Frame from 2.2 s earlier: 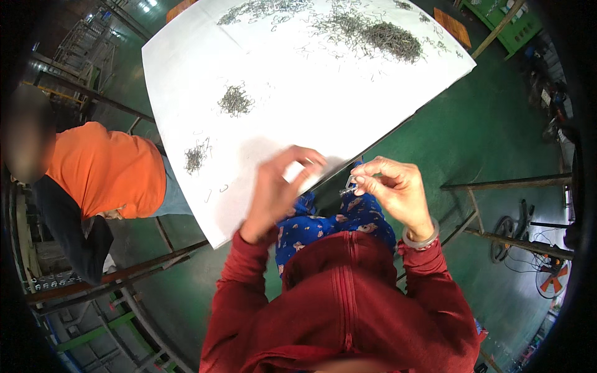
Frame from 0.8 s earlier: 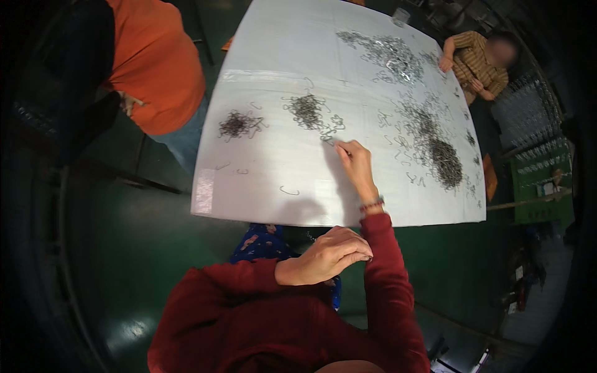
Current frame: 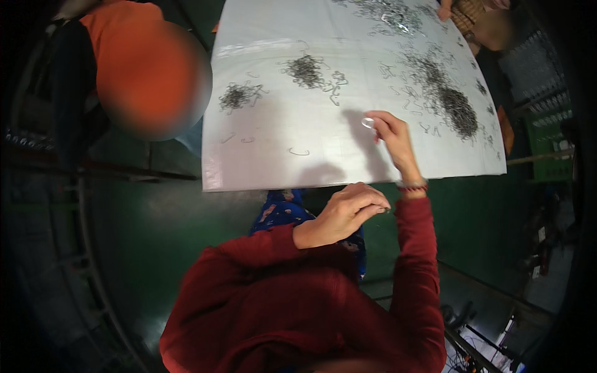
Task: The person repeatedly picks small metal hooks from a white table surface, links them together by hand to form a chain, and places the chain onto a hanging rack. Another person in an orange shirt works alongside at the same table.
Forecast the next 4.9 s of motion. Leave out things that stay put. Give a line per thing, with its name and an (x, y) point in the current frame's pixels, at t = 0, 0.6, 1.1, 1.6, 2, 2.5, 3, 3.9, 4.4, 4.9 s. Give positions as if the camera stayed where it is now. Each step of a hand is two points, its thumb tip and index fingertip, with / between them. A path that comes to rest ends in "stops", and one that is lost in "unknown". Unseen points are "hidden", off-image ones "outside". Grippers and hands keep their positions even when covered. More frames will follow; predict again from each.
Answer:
chain of linked metal hooks: (323, 192) (322, 190) (362, 191) (378, 204) (375, 204) (365, 208) (365, 204) (363, 207) (375, 204) (406, 209)
flat silver metal hook: (368, 123) (408, 188) (402, 192) (405, 197) (403, 204) (397, 204) (399, 204) (384, 204) hidden hidden
left hand: (381, 210)/(384, 204) (396, 196)/(398, 189) (257, 78)/(251, 77) (242, 68)/(240, 67) (257, 88)/(251, 89) (254, 81)/(251, 81) (248, 103)/(248, 103) (368, 184)/(371, 183) (389, 199)/(392, 197) (414, 216)/(416, 215)
right hand: (375, 121)/(367, 116) (416, 188)/(418, 187) (414, 193)/(415, 191) (414, 194)/(413, 185) (408, 201)/(407, 194) (405, 202)/(404, 196) (408, 203)/(407, 197) (393, 203)/(393, 197) (399, 199)/(399, 191) (428, 212)/(439, 193)

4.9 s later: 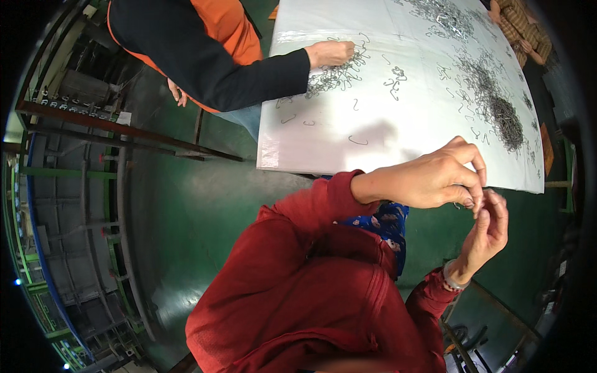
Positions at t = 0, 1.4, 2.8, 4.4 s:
chain of linked metal hooks: (459, 205) (494, 340) outside hidden
left hand: (467, 211)/(469, 210) (339, 98)/(333, 97) (448, 73)/(437, 61) (419, 134)/(422, 135)

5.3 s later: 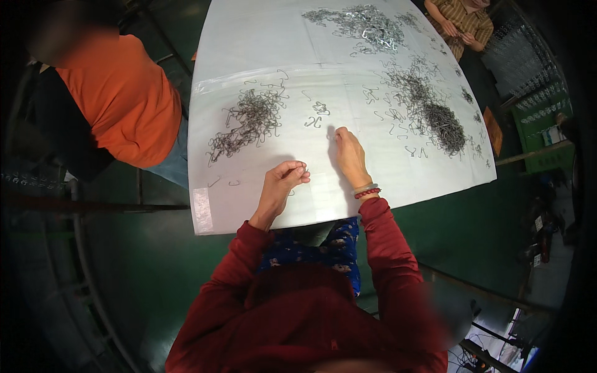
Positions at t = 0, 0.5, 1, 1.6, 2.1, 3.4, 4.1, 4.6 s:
chain of linked metal hooks: hidden (334, 168) (336, 169) (317, 162) (301, 177) (330, 170) (365, 187) (378, 211)
flat silver metal hook: (312, 121) (312, 121) (312, 121) (312, 121) (315, 122) (329, 164) (372, 177) (389, 205)
left hand: (301, 168)/(305, 167) (330, 167)/(332, 165) (331, 168)/(332, 167) (313, 160)/(315, 157) (298, 180)/(300, 176) (324, 176)/(323, 172) (257, 138)/(255, 139) (212, 177)/(211, 177)
right hand: (337, 138)/(337, 137) (341, 165)/(337, 164) (342, 171)/(340, 164) (336, 146)/(334, 136) (316, 124)/(315, 118) (334, 168)/(334, 168) (374, 185)/(374, 182) (390, 211)/(388, 210)

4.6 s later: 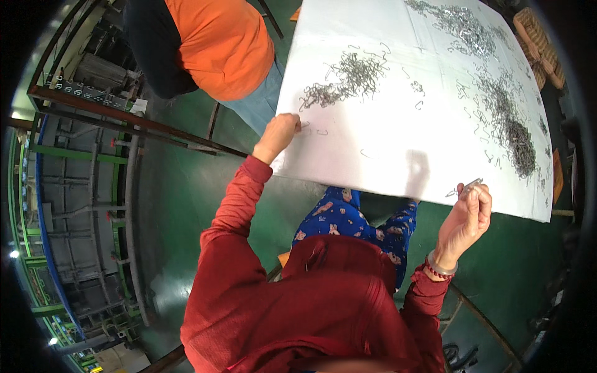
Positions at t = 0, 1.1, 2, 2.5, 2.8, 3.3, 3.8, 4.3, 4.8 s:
chain of linked metal hooks: (461, 189) (471, 200) (467, 196) (469, 203) (471, 205) (462, 202) (446, 206) (449, 211) (419, 214)
flat silver metal hook: (473, 185) (485, 197) (487, 195) (488, 200) (486, 204) (481, 202) (467, 205) hidden hidden
left hand: (299, 123)/(297, 123) (319, 88)/(313, 90) (307, 85)/(306, 84) (307, 101)/(305, 99) (302, 96)/(303, 98) (322, 114)/(323, 109) (380, 143)/(381, 140) (451, 205)/(451, 201) (430, 218)/(432, 213)
right hand: (471, 192)/(469, 191) (483, 205)/(481, 203) (488, 207)/(485, 206) (488, 211)/(486, 209) (486, 215)/(483, 213) (479, 213)/(477, 209) (463, 212)/(465, 210) (443, 216)/(446, 214) (441, 125)/(438, 117)

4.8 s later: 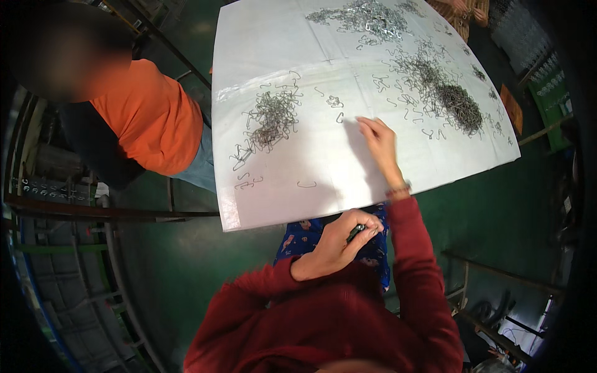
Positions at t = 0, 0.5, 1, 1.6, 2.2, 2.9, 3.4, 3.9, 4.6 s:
chain of linked metal hooks: (357, 230) (358, 227) (382, 213) (364, 225) (365, 232) (365, 221) (370, 234) (375, 246) (407, 228)
flat silver metal hook: (340, 117) (360, 120) (386, 216) (381, 223) hidden hidden hidden hidden hidden
flat silver metal hook: hidden hidden hidden hidden hidden hidden hidden (336, 105) (414, 223)
left hand: (371, 229)/(371, 225) (369, 228)/(369, 224) (385, 214)/(385, 209) (254, 181)/(255, 177) (269, 166)/(272, 164) (368, 221)/(369, 217) (376, 233)/(378, 229) (373, 240)/(375, 236) (401, 228)/(402, 222)
right hand: (365, 129)/(360, 123) (363, 123)/(361, 121) (397, 207)/(394, 188) (390, 217)/(392, 216) (369, 231)/(366, 222) (377, 222)/(375, 215) (400, 201)/(401, 186) (342, 108)/(342, 108) (414, 227)/(417, 229)

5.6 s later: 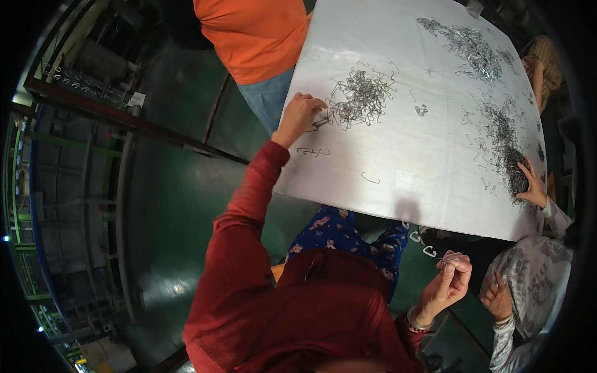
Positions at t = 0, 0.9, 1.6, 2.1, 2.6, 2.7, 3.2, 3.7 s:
chain of linked metal hooks: (422, 243) (416, 270) (423, 267) (428, 254) (436, 254) (435, 256) (426, 264) hidden
flat silver metal hook: (451, 258) (443, 275) (446, 273) (440, 261) hidden hidden hidden hidden
left hand: (322, 112)/(326, 108) (345, 130)/(340, 128) (313, 105)/(313, 105) (420, 223)/(421, 223) (433, 250)/(437, 246) (431, 254)/(435, 251) (428, 262)/(431, 260) (424, 261)/(426, 258)
right hand: (449, 263)/(448, 264) (440, 278)/(441, 277) (443, 277)/(443, 276) (437, 268)/(435, 269) (425, 257)/(425, 256) (428, 260)/(432, 255) (429, 118)/(430, 117) (431, 140)/(431, 140)

